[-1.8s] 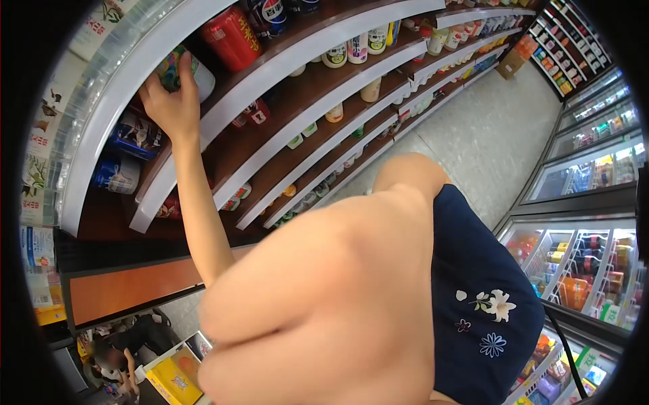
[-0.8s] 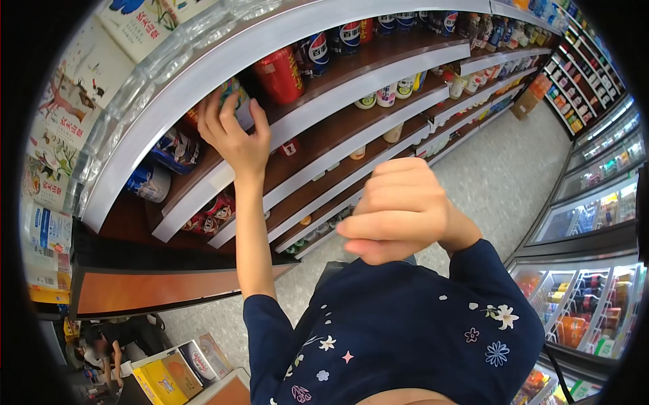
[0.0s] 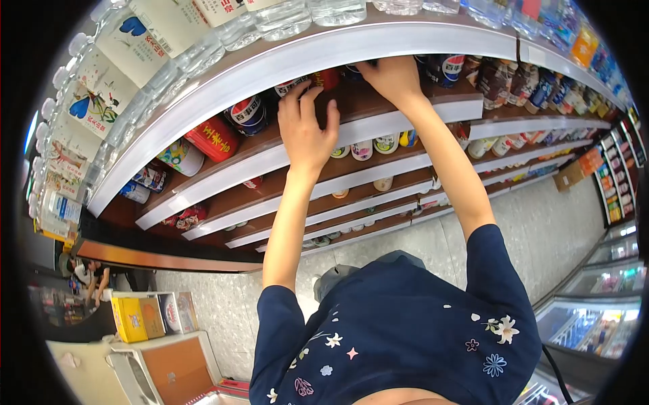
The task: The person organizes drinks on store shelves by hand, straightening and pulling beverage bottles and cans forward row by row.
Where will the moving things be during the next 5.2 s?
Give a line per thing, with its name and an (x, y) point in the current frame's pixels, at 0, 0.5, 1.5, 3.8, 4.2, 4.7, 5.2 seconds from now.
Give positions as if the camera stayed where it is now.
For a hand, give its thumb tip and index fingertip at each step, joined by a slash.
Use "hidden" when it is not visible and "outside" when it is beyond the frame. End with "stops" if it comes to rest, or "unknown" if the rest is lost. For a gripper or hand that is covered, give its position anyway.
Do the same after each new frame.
blue Pepsi can: (292, 89) (293, 95) (351, 79) hidden hidden (358, 81) (358, 81)
blue Pepsi can: (357, 70) (363, 70) (414, 85) hidden (308, 98) stops
left hand: (330, 103)/(318, 89) (320, 88)/(275, 85) (363, 89)/(325, 68) (290, 297)/(293, 305) (324, 238)/(318, 244) (385, 241)/(361, 255) (330, 338)/(309, 328)
right hand: (356, 54)/(364, 42) (353, 71)/(365, 58) (425, 97)/(454, 87) (446, 243)/(448, 243) (380, 245)/(390, 243) (410, 218)/(425, 223) (531, 253)/(550, 244)

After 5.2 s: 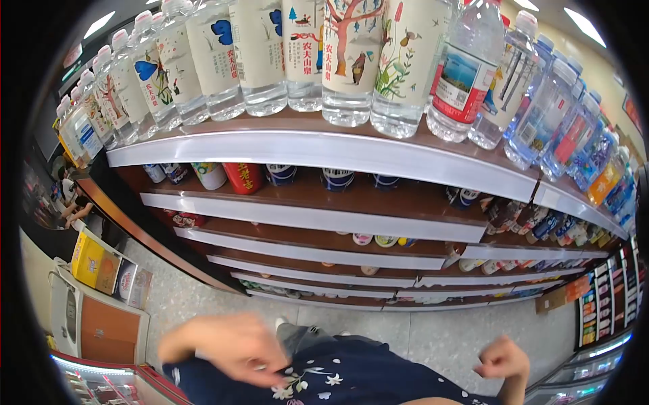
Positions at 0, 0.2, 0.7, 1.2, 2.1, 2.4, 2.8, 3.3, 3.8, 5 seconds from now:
blue Pepsi can: (463, 196) (463, 196) (463, 196) (463, 196) (463, 196) (463, 196) (463, 196) (463, 196) (463, 196) (463, 180)
left hand: (276, 385)/(261, 370) outside outside outside (245, 299)/(256, 299) (263, 340)/(264, 334) (252, 323)/(251, 324) (266, 309)/(264, 307) (306, 304)/(301, 310) (412, 224)/(410, 209)
right hand: (475, 372)/(496, 369) (506, 397)/(508, 391) outside outside (392, 308)/(385, 311) (369, 360)/(368, 355) (339, 376)/(339, 377) (314, 401)/(308, 395) (433, 297)/(434, 294) (457, 176)/(470, 159)

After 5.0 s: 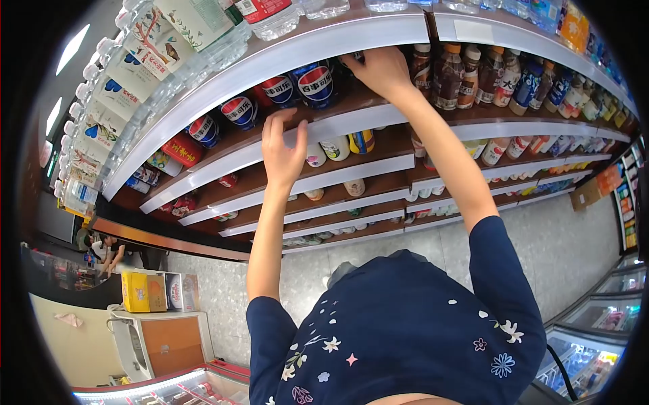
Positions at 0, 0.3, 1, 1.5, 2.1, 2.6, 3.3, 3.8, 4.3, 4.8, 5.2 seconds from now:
blue Pepsi can: (354, 60) (350, 61) (400, 70) (375, 69) (347, 69) (336, 73) (331, 81) (355, 82) (402, 66) (387, 67) (387, 67)
blue Pepsi can: (315, 84) (315, 84) (339, 71) (328, 72) (346, 66) (362, 62) hidden hidden hidden hidden hidden
red herbal tea can: hidden hidden hidden hidden (397, 57) (385, 58) (370, 71) (335, 83) stops
left hand: (304, 123)/(294, 111) (323, 101)/(290, 82) (352, 88)/(324, 74) (343, 71)/(329, 61) (365, 73)/(304, 56) (350, 74)/(307, 57) (346, 85)/(294, 69) (367, 92)/(322, 62) (407, 77)/(389, 44) (349, 144)/(345, 131) (265, 188)/(259, 185)
right hand: (336, 58)/(348, 37) (341, 56)/(349, 36) (395, 75)/(418, 64) (367, 71)/(382, 45) (382, 49)/(398, 37) (374, 65)/(400, 52) (363, 78)/(379, 57) (387, 63)/(383, 64) (394, 71)/(409, 52) (368, 65)/(398, 53) (339, 145)/(339, 135)

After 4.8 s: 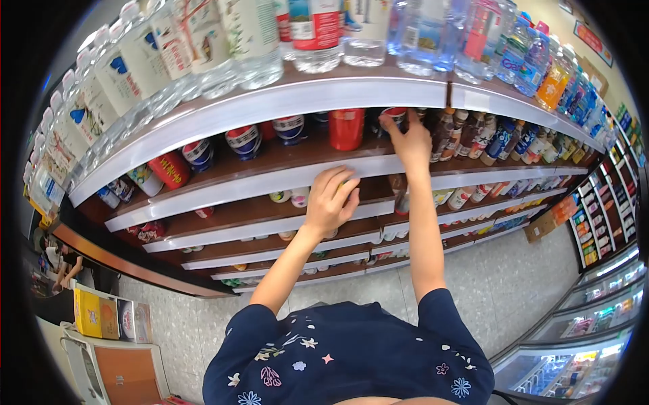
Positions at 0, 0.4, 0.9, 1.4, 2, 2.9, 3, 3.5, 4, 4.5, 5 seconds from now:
dark tea bottle with orange cap: (442, 134) (442, 134) (442, 134) (442, 134) (442, 134) (442, 134) (442, 134) (442, 142) (449, 165) (465, 153) (467, 135)
brown coffee bottle with beige cap: (455, 135) (455, 135) (455, 135) (455, 135) (455, 135) (455, 135) (455, 135) (455, 135) (444, 139) (425, 140) (425, 140)
left hand: (353, 189)/(356, 177) (253, 225)/(248, 221) (229, 259)/(227, 260) (252, 274)/(250, 274) (336, 278)/(333, 276) (440, 193)/(437, 185) (447, 173)/(436, 158) (449, 155)/(429, 133) (454, 176)/(421, 167) (462, 170)/(449, 150) (464, 147)/(451, 127)
right hand: (381, 117)/(404, 109) (345, 190)/(349, 181) (312, 310)/(316, 307) (343, 368)/(347, 368) (381, 364)/(382, 368) (434, 279)/(431, 279) (443, 262)/(441, 260) (473, 170)/(472, 163) (448, 155)/(457, 137) (460, 159)/(459, 152) (485, 156)/(489, 145)

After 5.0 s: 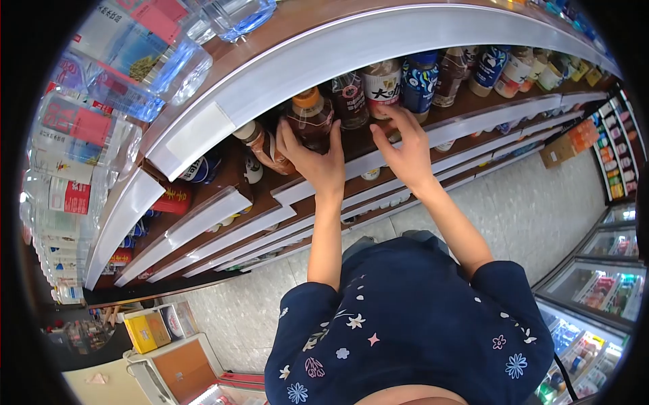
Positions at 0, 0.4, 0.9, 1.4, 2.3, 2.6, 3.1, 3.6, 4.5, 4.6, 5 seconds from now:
dark tea bottle with orange cap: (311, 119) (301, 118) (300, 119) (348, 96) (348, 96) (354, 98) (381, 80) (378, 85) (378, 85) (378, 85) (385, 83)
dark tea bottle with orange cap: (350, 99) (350, 90) (365, 113) (375, 127) (306, 115) stops
blue bottle with blue cap: (419, 85) (419, 85) (419, 85) (419, 85) (420, 85) (417, 83) (414, 121) (341, 103) (340, 95) stops
left hand: (337, 125)/(282, 120) (330, 129)/(294, 128) (326, 145)/(293, 133) (325, 155)/(307, 135) (357, 143)/(338, 129) (372, 126)/(336, 108) (372, 120)/(358, 96) (361, 148)/(345, 130) (391, 148)/(372, 122) (396, 143)/(376, 117) (411, 93)/(364, 71)
right hand: (376, 129)/(380, 108) (332, 104)/(352, 62) (347, 137)/(374, 93) (356, 160)/(387, 100) (414, 102)/(442, 78) (400, 96)/(441, 75) (396, 141)/(435, 105) (335, 128)/(358, 92) (443, 130)/(455, 120) (431, 111)/(443, 98) (455, 81)/(470, 68)

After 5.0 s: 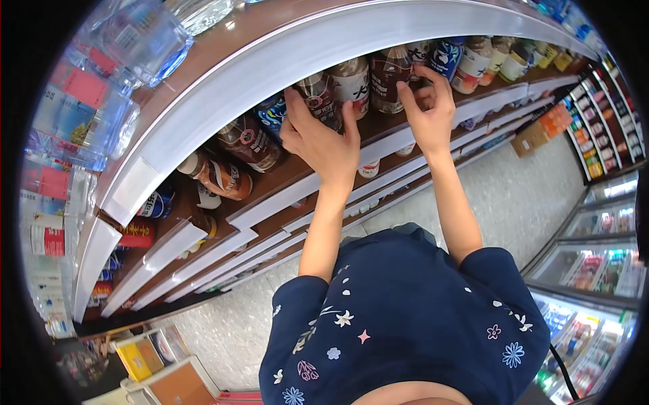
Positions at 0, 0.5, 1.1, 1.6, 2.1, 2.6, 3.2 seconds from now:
dark tea bottle with orange cap: (318, 99) (330, 100) (352, 124) (408, 87) (401, 63) (398, 73) (393, 77)
dark tea bottle with orange cap: (390, 79) (394, 74) (366, 76) (409, 63) stops
left hand: (350, 105)/(294, 91) (357, 101)/(307, 90) (372, 123)/(332, 116) (428, 98)/(388, 73) (421, 81)/(417, 63) (412, 101)/(398, 88) (410, 110)/(388, 95)
right hand: (399, 86)/(415, 68) (384, 105)/(400, 84) (359, 104)/(368, 75) (441, 98)/(436, 83) (636, 228)/(639, 197) (604, 151)/(601, 131) (403, 38)/(399, 26)

